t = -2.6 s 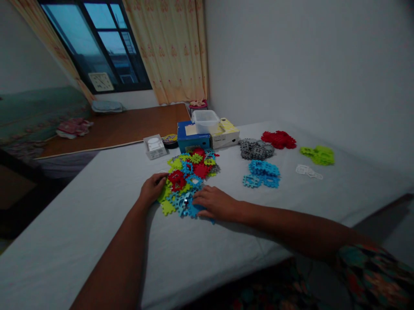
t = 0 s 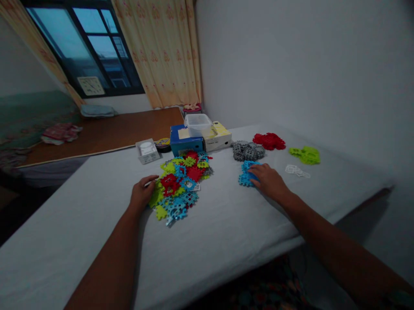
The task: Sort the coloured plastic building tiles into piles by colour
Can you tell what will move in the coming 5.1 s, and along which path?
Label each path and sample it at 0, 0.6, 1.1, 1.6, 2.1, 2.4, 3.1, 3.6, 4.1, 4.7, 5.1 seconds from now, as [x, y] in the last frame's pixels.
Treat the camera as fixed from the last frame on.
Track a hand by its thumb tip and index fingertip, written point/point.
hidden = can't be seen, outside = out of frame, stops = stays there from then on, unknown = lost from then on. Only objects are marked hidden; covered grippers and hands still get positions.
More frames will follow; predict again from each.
blue square frame tile: [188, 184] [189, 185] [228, 181] [263, 177] hidden hidden hidden hidden hidden hidden hidden
blue perforated square tile: hidden hidden [196, 201] [196, 201] [196, 201] [194, 201] [259, 173] hidden hidden hidden hidden
right hand: [252, 180]/[247, 173] [191, 194]/[188, 187] [234, 188]/[228, 182] [264, 184]/[260, 180] [232, 191]/[229, 188] [199, 211]/[198, 204] [259, 172]/[259, 168] [196, 195]/[188, 188] [201, 196]/[197, 199] [209, 194]/[206, 190] [213, 187]/[211, 191]

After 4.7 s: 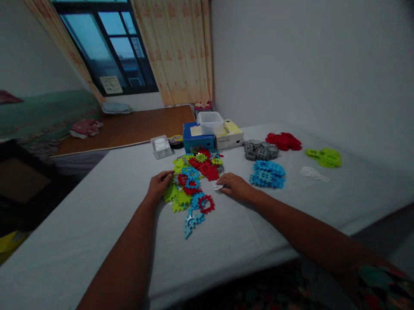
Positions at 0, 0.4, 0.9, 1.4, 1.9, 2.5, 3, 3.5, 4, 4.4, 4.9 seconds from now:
small white tile: [218, 185] [222, 184] [222, 189] [226, 187] [310, 167] hidden hidden hidden hidden hidden hidden
small white square tile: hidden hidden [225, 193] [225, 193] [225, 193] [225, 193] [229, 190] [312, 163] [312, 165] hidden hidden
left hand: [174, 175]/[175, 173] [174, 176]/[174, 173] [174, 176]/[174, 173] [173, 176]/[173, 173] [173, 176]/[173, 173] [174, 176]/[174, 173] [174, 176]/[174, 174] [173, 176]/[174, 174] [173, 176]/[174, 174] [171, 176]/[173, 172] [160, 176]/[163, 171]
right hand: [219, 191]/[216, 186] [224, 184]/[222, 188] [226, 189]/[221, 181] [229, 188]/[224, 185] [312, 163]/[311, 163] [233, 189]/[229, 183] [230, 193]/[226, 190] [315, 157]/[315, 158] [313, 155]/[308, 156] [221, 195]/[216, 188] [231, 184]/[227, 183]

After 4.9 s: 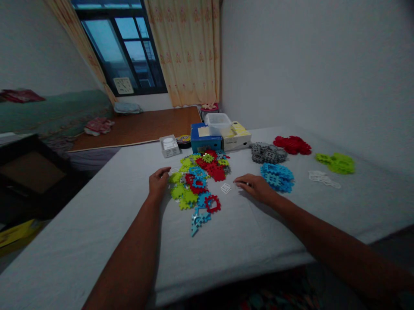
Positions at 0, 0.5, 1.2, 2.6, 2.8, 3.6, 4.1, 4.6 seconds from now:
lime green tile: hidden hidden hidden [207, 174] [207, 177] [323, 150] hidden hidden
red square frame tile: [212, 203] [212, 203] [212, 203] [220, 185] hidden hidden hidden hidden
left hand: [168, 174]/[171, 169] [188, 173]/[188, 170] [194, 185]/[197, 170] [204, 180]/[205, 171] [205, 177]/[207, 175] [197, 174]/[199, 171] [195, 174]/[196, 173] [193, 203]/[200, 185]
right hand: [238, 184]/[234, 183] [325, 172]/[325, 170] [316, 167]/[313, 160] [217, 176]/[211, 172] [214, 179]/[209, 174] [326, 147]/[325, 147] [292, 145]/[290, 141] [228, 178]/[221, 177]

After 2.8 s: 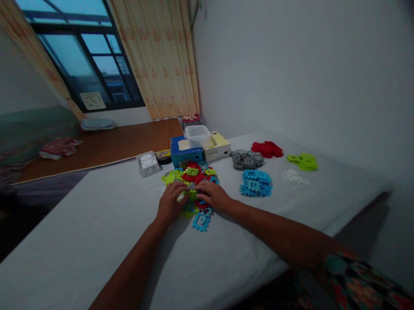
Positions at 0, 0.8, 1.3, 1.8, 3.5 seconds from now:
lime green tile: [190, 194] [293, 153] hidden hidden hidden
lime green tile: hidden hidden [177, 208] [178, 210] [310, 159]
left hand: [189, 194]/[191, 191] [180, 192]/[182, 188] [178, 193]/[179, 191] [178, 225]/[185, 203] [187, 196]/[191, 187]
right hand: [198, 195]/[193, 190] [294, 149]/[293, 149] [267, 151]/[265, 147] [213, 192]/[206, 191] [313, 154]/[313, 154]

